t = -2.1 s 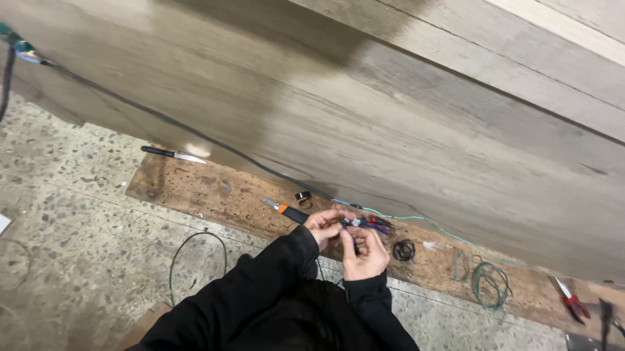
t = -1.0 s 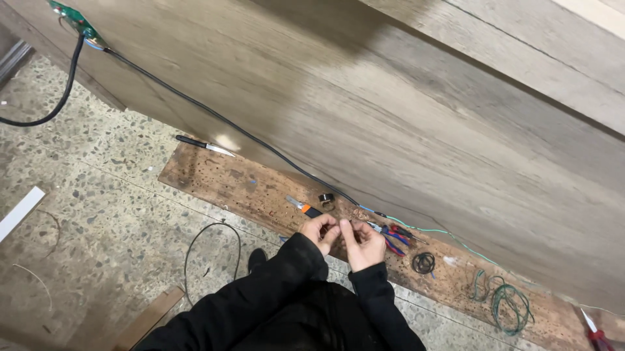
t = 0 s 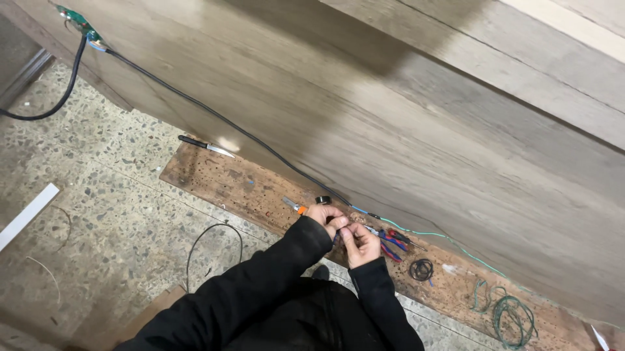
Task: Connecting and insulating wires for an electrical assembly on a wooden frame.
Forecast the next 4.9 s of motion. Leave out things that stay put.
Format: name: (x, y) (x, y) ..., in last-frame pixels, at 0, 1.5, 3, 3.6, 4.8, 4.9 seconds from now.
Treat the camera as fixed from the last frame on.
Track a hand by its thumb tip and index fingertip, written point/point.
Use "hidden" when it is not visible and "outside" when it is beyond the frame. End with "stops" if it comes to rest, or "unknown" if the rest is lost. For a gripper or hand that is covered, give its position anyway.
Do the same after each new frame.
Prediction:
blue insulated wire: hidden hidden (373, 290) (443, 309) outside outside
left hand: (345, 219)/(345, 221) (333, 225)/(340, 209) (355, 233)/(360, 231) (335, 173)/(339, 180) outside (606, 347)/(619, 339)
right hand: (344, 230)/(343, 236) (335, 228)/(345, 233) (341, 301)/(344, 304) outside outside outside

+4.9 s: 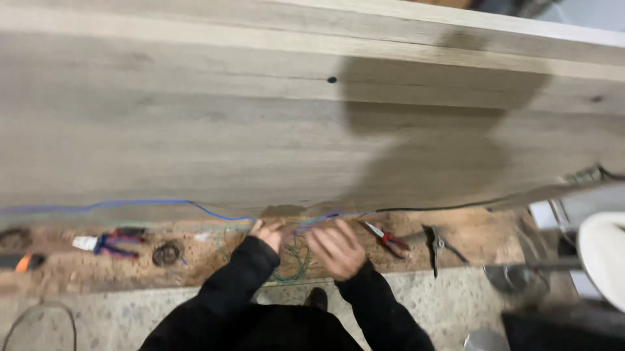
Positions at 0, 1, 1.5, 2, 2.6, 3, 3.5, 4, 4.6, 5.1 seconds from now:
blue insulated wire: (132, 203) (256, 217) (134, 243) stops
black-handled wire stripper: (436, 244) (436, 244) (436, 244) (436, 244) (436, 244) (436, 244) (411, 245) (378, 258) (338, 253) (329, 249)
black cable with light blue lead: (459, 206) (417, 193) hidden hidden (451, 203) stops
left hand: (285, 244)/(294, 232) (295, 223)/(292, 199) (217, 273)/(206, 258) (26, 329)/(4, 317) (189, 239)/(189, 233) (244, 248)/(250, 243) (294, 235)/(293, 231) (365, 264)/(367, 251) (336, 261)/(342, 253) (320, 244)/(326, 240)
right hand: (317, 244)/(312, 235) (353, 199)/(349, 196) unknown

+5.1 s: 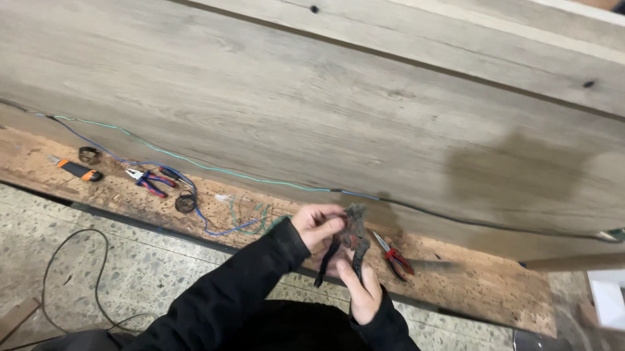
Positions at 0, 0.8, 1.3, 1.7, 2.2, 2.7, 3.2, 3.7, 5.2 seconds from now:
black-handled wire stripper: (350, 239) (372, 235) (372, 230) (383, 221) (394, 213) (395, 209) (402, 207) (415, 210) (408, 214)
black cable with light blue lead: (488, 226) (488, 226) (491, 211) (495, 211) (488, 212) (473, 203) (491, 219) (507, 222) (511, 224)
left hand: (340, 220)/(347, 220) (350, 199)/(355, 193) (356, 203)/(357, 207) (361, 198)/(359, 196) (366, 177)/(369, 181) (374, 180)/(376, 165) (385, 180)/(387, 175) (397, 189)/(396, 184) (397, 186)/(397, 181)
right hand: (342, 262)/(329, 259) (361, 257)/(352, 242) (358, 251)/(353, 244) (369, 247)/(390, 223) (384, 241)/(389, 226) (393, 238)/(387, 215) (397, 235)/(392, 212) (416, 245)/(400, 232) (410, 246)/(394, 240)

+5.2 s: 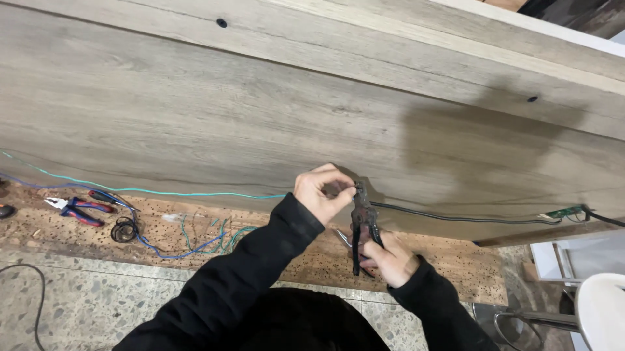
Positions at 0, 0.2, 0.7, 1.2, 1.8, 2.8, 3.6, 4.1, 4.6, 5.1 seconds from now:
right hand: (368, 244)/(352, 240) (373, 241)/(356, 236) (377, 239)/(359, 233) (375, 234)/(363, 237) (375, 236)/(359, 238) (382, 247)/(359, 231) (379, 244)/(374, 239) (379, 241)/(375, 229) (377, 238)/(373, 229) (376, 236)/(378, 229)

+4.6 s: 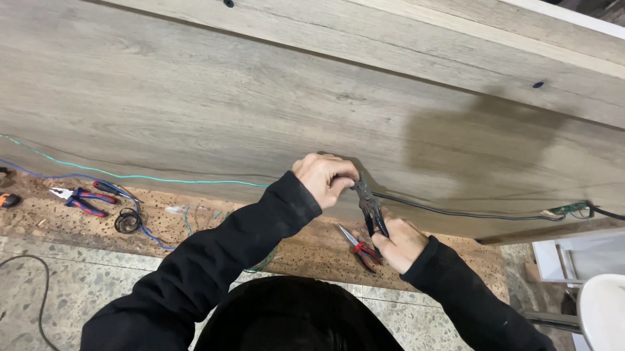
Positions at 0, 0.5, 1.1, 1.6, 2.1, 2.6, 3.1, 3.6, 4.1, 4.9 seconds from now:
black-handled wire stripper: (370, 207) (369, 205) (370, 207) (368, 208) (375, 203) (372, 215) (361, 222) (368, 266) (386, 252) (414, 253)
black cable with light blue lead: (457, 214) (455, 211) (455, 214) (452, 215) (455, 209) (449, 217) (444, 215) (445, 219) (442, 225) (451, 224)
left hand: (350, 182)/(353, 178) (351, 182)/(354, 177) (352, 183)/(353, 178) (348, 179)/(350, 175) (347, 155)/(354, 153) (344, 197)/(347, 193) (345, 201)/(346, 199) (335, 197)/(337, 195) (323, 200)/(323, 198) (304, 226)/(307, 219)
right hand: (378, 235)/(374, 226) (377, 233)/(380, 226) (374, 231)/(373, 234) (372, 232)/(381, 239) (378, 232)/(387, 236) (375, 241)/(371, 252) (371, 249)/(353, 234) (371, 300)/(364, 281) (374, 254)/(390, 240) (337, 196)/(343, 192)

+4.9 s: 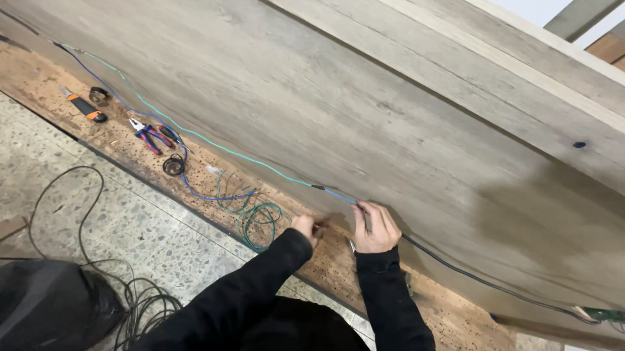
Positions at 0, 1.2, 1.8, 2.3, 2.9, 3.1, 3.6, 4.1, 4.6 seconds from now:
black cable with light blue lead: (464, 273) (477, 283) (480, 289) (483, 289) (485, 292) (484, 291) (487, 290) (481, 285) (484, 286)
left hand: (322, 228)/(327, 222) (362, 207)/(356, 205) (354, 225)/(357, 219) (364, 217)/(354, 214) (356, 225)/(364, 216) (361, 226)/(361, 220) (356, 229)/(362, 208) (355, 228)/(353, 222) (352, 219)/(361, 198)
right hand: (356, 205)/(362, 203) (364, 211)/(370, 208) (369, 222)/(372, 214) (370, 224)/(376, 220) (374, 226)/(377, 217) (369, 223)/(376, 218) stops

